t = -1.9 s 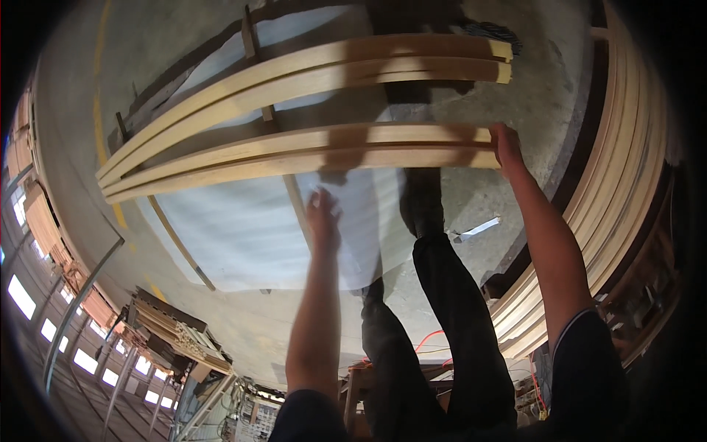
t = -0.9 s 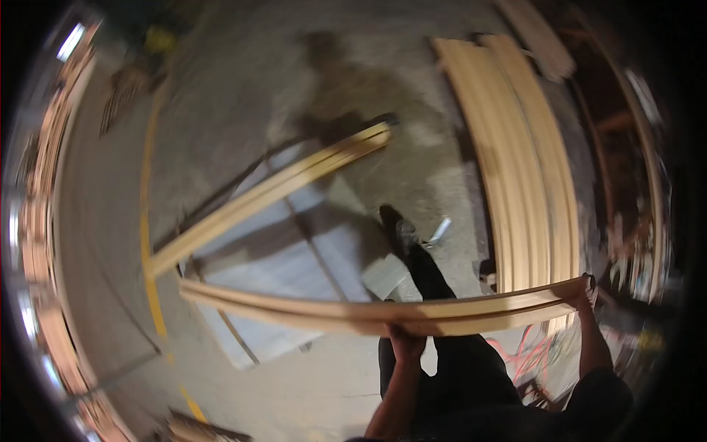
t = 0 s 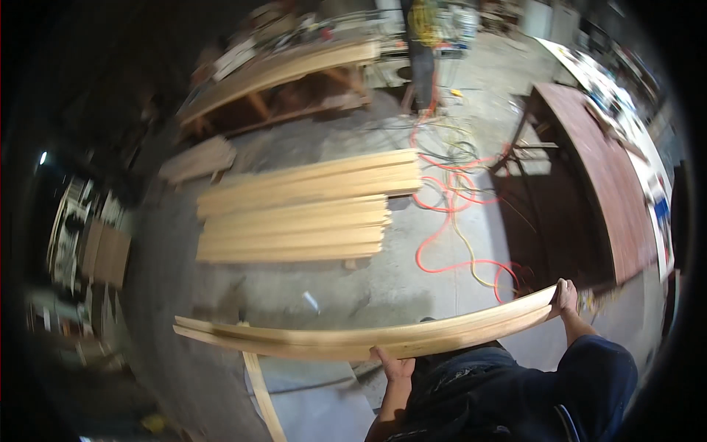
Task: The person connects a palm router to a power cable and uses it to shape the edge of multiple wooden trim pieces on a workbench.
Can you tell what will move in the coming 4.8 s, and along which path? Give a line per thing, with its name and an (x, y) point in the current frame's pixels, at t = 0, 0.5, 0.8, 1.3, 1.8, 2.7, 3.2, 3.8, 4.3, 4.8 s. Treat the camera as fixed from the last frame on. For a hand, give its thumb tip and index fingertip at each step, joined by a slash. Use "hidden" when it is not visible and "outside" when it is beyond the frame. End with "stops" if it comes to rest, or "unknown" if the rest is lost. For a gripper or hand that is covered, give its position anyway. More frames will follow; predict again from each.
long pale wooden trim piece: (348, 352) (462, 303) (568, 286) (617, 253) (615, 213) (629, 202) stops
long pale wooden trim piece: (348, 338) (492, 295) (599, 282) (638, 251) (632, 212) (635, 201) stops
left hand: (376, 346)/(390, 331) (479, 325)/(489, 325) (564, 322)/(562, 327) (614, 285)/(611, 293) (550, 320)/(546, 326) (413, 375)/(412, 379) (392, 403)/(390, 402) (383, 385)/(389, 386) (333, 398)/(340, 395) (341, 373)/(348, 371)
right hand: (561, 279)/(559, 288) (559, 423)/(552, 424) outside (579, 433)/(570, 430) (632, 348)/(624, 346) (519, 308)/(517, 310) (446, 291)/(452, 292) (325, 294)/(334, 293) (289, 326)/(295, 320) (253, 327)/(261, 322)

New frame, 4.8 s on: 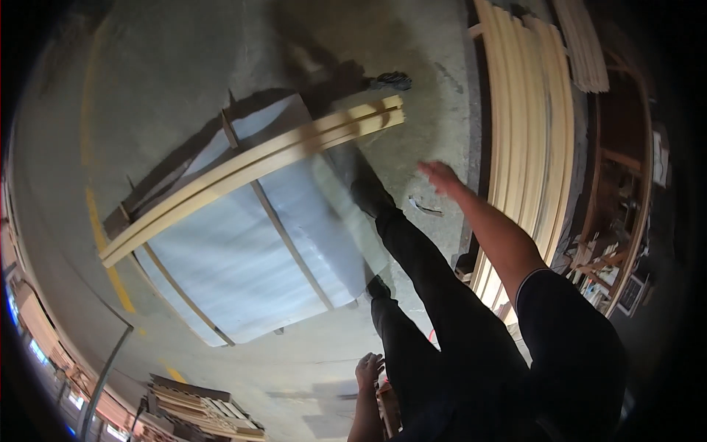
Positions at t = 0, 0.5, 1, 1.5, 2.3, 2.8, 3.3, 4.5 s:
long pale wooden trim piece: (252, 173) (259, 175) (241, 216) (303, 278) (437, 318) (465, 384) (445, 408) outside
long pale wooden trim piece: (246, 159) (254, 154) (234, 198) (303, 264) (467, 327) (472, 396) (445, 420) outside
left hand: (373, 357)/(373, 354) (352, 281)/(355, 280) (231, 218)/(240, 201) (352, 294)/(367, 268) (454, 398)/(460, 390) (453, 433)/(446, 429) outside outside
right hand: (414, 165)/(421, 176) (394, 95)/(396, 106) (431, 139)/(436, 145) (543, 258)/(544, 262) (440, 427)/(435, 417) outside outside outside

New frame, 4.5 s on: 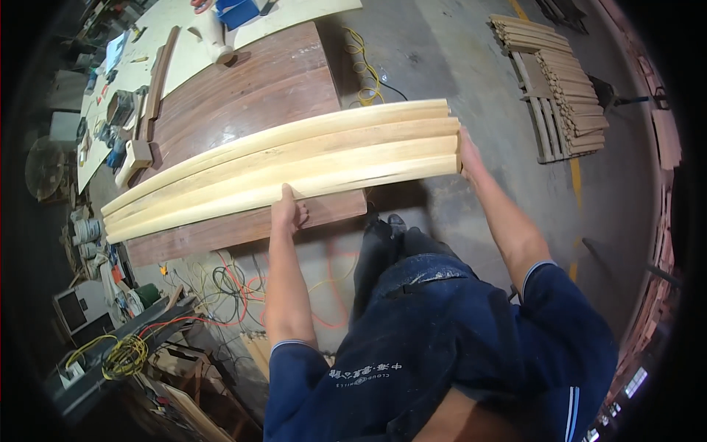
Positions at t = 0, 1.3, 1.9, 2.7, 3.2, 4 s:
long pale wooden trim piece: (271, 194) (242, 224) (254, 235) (232, 206) (192, 203) (192, 203)
long pale wooden trim piece: (266, 175) (239, 208) (253, 219) (230, 189) (189, 187) (189, 187)
long pale wooden trim piece: (262, 158) (262, 158) (242, 169) (224, 172) (191, 165) (191, 165)
long pale wooden trim piece: (257, 143) (257, 143) (237, 138) (205, 152) (128, 196) (128, 196)
left hand: (287, 182)/(299, 197) (249, 169)/(229, 198) (247, 164)/(230, 194) (250, 160)/(232, 190) (299, 216)/(277, 219) (278, 349)/(276, 346)
right hand: (465, 125)/(452, 135) (291, 62)/(287, 53) (316, 126)/(300, 102) (314, 122)/(295, 98) (319, 126)/(310, 98) (259, 175)/(252, 146)

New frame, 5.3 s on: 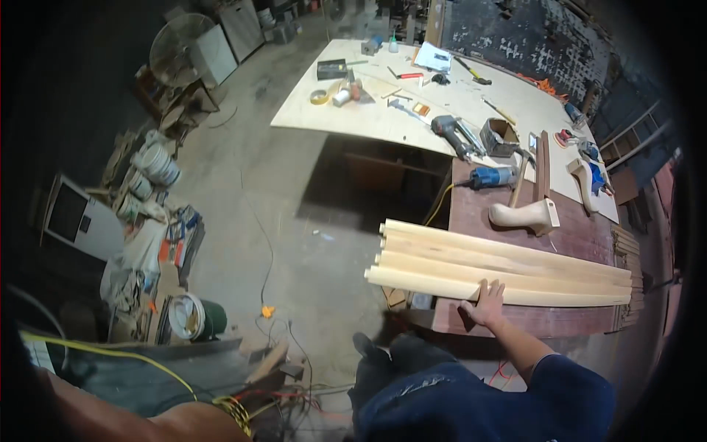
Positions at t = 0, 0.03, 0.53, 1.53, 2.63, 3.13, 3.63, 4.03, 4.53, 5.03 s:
blue and silver palm router: (490, 177) (490, 177) (490, 177) (490, 177) (496, 186) (441, 186) (344, 246) (315, 245) (334, 226) (336, 228)
left hand: outside/(74, 359) (134, 417)/(67, 334) (197, 140)/(185, 108) outside (489, 200)/(483, 199) (414, 187)/(429, 189) (327, 232)/(352, 247) (319, 213)/(331, 258) (345, 195)/(340, 238) (347, 202)/(340, 237)
right hand: (467, 307)/(492, 281) (459, 305)/(485, 279) (461, 300)/(496, 277) (394, 292)/(427, 303) (338, 273)/(340, 294) (407, 194)/(423, 223) (349, 259)/(348, 277) (304, 274)/(306, 295) (298, 257)/(311, 274) (326, 260)/(319, 276)

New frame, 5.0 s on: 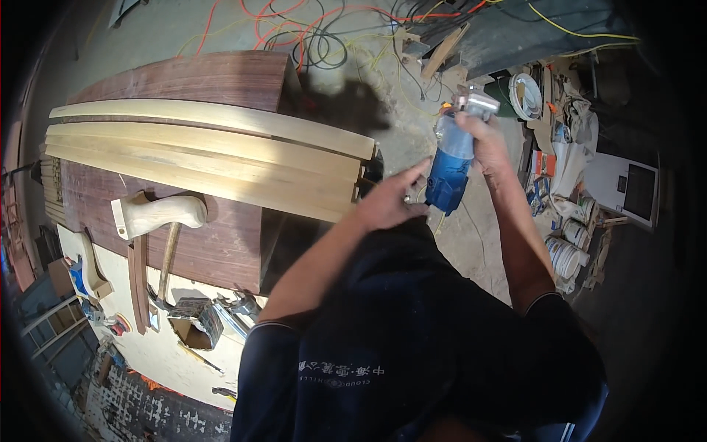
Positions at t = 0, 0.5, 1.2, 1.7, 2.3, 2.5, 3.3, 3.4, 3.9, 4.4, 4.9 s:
long pale wooden trim piece: (190, 110) (203, 99) (206, 96) (209, 97) (210, 97) (212, 97) (211, 99) (211, 98) stops
long pale wooden trim piece: (186, 136) (186, 136) (186, 136) (186, 136) (186, 136) (186, 136) (186, 136) (186, 136) (186, 136) (203, 127) (203, 126)
blue and silver palm router: (454, 157) (420, 151) (410, 141) (409, 142) (410, 138) (411, 135) (408, 120) (408, 118) (426, 144) (397, 171) (399, 168)
left hand: (424, 211)/(431, 159) (343, 134)/(333, 105) (344, 129)/(335, 104) (345, 129)/(335, 103) (345, 128)/(335, 103) (344, 128)/(336, 102) (343, 131)/(334, 103) (343, 130)/(335, 102) (343, 136)/(322, 112) (337, 159)/(322, 131) (343, 157)/(326, 128)
right hand: (460, 113)/(455, 101) (405, 163)/(404, 139) (392, 153)/(399, 129) (395, 155)/(399, 132) (396, 150)/(397, 128) (395, 146)/(396, 125) (399, 133)/(401, 115) (398, 133)/(401, 115) (410, 155)/(411, 136) (383, 185)/(388, 160) (385, 179)/(390, 155)

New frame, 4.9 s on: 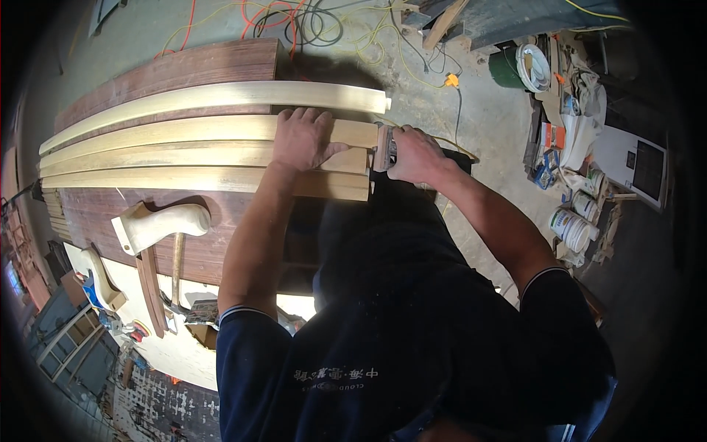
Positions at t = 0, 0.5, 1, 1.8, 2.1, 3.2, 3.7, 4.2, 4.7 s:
long pale wooden trim piece: (193, 129) (194, 129) (195, 131) (196, 129) (199, 123) (208, 115) stops
long pale wooden trim piece: (190, 154) (190, 154) (190, 154) (190, 154) (190, 154) (209, 147) stops
blue and silver palm router: (409, 154) (407, 149) (408, 138) (407, 129) (417, 134) (418, 164) (417, 157) (417, 142) (419, 135)
left hand: (348, 147)/(328, 116) (349, 149)/(328, 119) (349, 151)/(328, 122) (346, 151)/(325, 119) (347, 141)/(326, 117) (356, 160)/(342, 125) unknown
right hand: (395, 167)/(399, 141) (396, 167)/(398, 141) (398, 156)/(398, 135) (395, 150)/(398, 129) (405, 147)/(408, 126) (408, 179)/(409, 152) (408, 174)/(408, 148) (407, 162)/(409, 138) (408, 155)/(408, 132)

